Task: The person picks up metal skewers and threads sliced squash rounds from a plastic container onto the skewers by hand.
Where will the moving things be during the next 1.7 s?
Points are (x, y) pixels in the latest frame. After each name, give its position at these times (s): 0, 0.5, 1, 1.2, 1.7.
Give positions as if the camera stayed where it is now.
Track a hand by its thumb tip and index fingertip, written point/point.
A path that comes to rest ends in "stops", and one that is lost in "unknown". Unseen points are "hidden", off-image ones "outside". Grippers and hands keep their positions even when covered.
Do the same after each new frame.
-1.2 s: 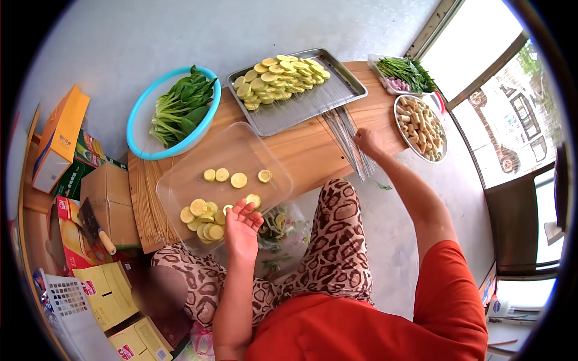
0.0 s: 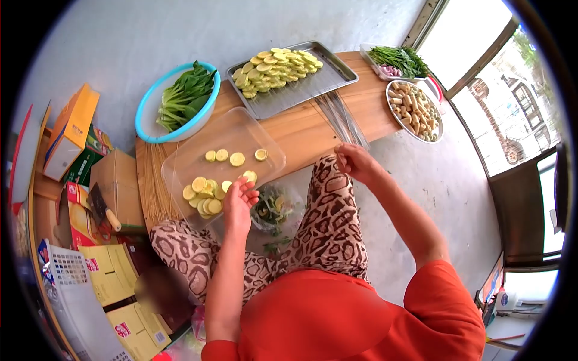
thin metal skewer: (344, 162) (289, 245) (299, 246) (300, 231) (283, 182)
left hand: (234, 183)/(245, 179) (249, 202)/(256, 200) (254, 221)/(263, 218) (218, 227)/(224, 222) (211, 211)/(202, 192)
right hand: (338, 148)/(341, 153) (300, 252)/(303, 255) (289, 232)/(284, 236) (283, 208)/(278, 214) (269, 156)/(264, 161)

